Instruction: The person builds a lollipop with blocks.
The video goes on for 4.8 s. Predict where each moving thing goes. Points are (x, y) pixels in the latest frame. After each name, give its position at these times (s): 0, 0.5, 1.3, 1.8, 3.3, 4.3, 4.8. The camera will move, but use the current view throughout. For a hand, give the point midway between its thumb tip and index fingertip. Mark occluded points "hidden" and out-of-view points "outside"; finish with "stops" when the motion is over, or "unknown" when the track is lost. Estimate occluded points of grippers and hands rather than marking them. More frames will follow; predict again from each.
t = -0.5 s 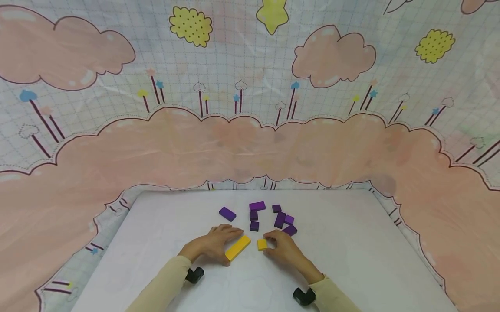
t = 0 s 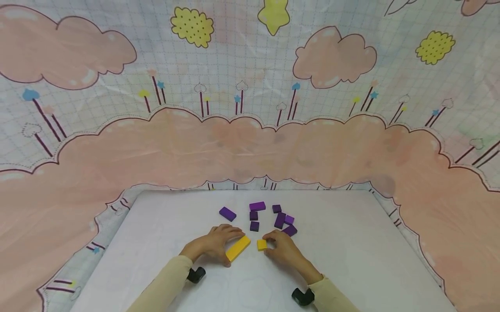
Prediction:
long yellow block: (238, 248) (238, 249) (240, 249) (250, 258) (262, 265) stops
left hand: (233, 249) (234, 251) (237, 250) (247, 259) (258, 263) stops

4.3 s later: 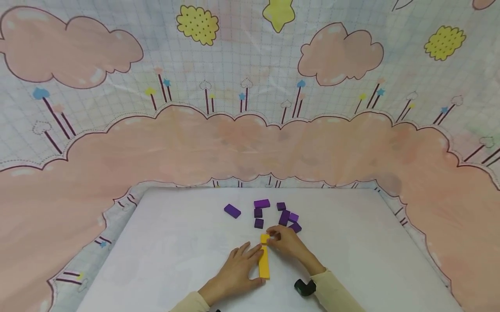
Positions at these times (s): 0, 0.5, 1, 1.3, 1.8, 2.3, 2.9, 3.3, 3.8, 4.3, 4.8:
right hand: (261, 237) (263, 237) (261, 237) (260, 238) (260, 238) (260, 238) (260, 235) (266, 229) (282, 224) (292, 225) (291, 225)

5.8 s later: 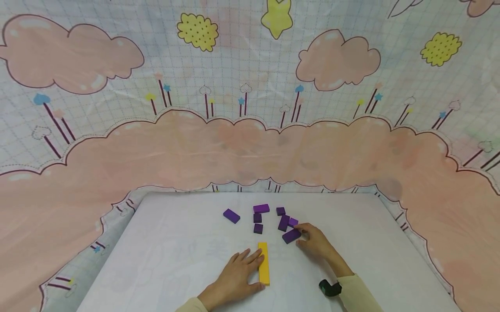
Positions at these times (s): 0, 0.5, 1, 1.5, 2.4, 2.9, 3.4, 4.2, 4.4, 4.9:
dark purple rectangular block: (291, 236) (289, 236) (287, 236) (280, 235) (268, 234) (264, 236) stops
right hand: (290, 235) (291, 235) (289, 236) (281, 235) (269, 235) (265, 236) (264, 237) stops

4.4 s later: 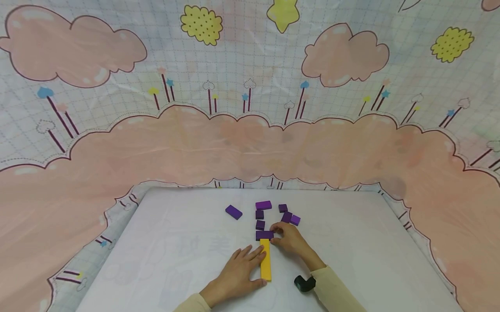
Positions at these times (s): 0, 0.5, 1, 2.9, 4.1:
right hand: (265, 236) (264, 236) (267, 232) (257, 224) (256, 222)

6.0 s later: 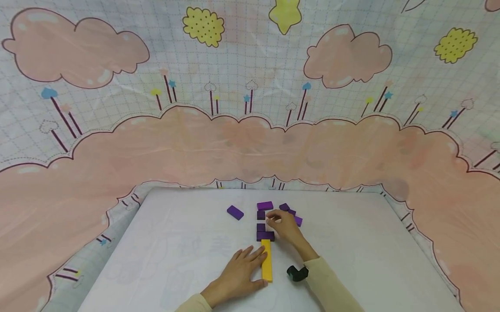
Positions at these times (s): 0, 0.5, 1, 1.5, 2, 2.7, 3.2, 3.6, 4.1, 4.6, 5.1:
dark purple cube: (261, 215) (261, 215) (261, 215) (261, 216) (261, 216) (265, 217) (268, 220) (270, 224) stops

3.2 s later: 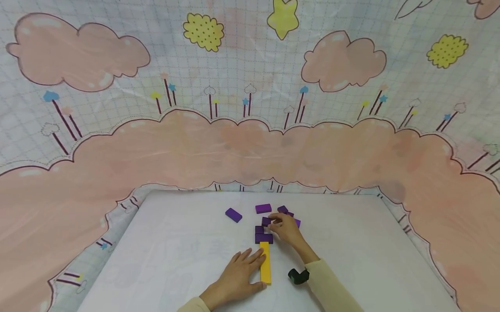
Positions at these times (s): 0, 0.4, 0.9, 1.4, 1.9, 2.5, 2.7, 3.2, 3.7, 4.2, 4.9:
right hand: (263, 221) (266, 226) (266, 227) (266, 228) (265, 228) (265, 228) (266, 228) (270, 225) (277, 220) (283, 217) (288, 215)

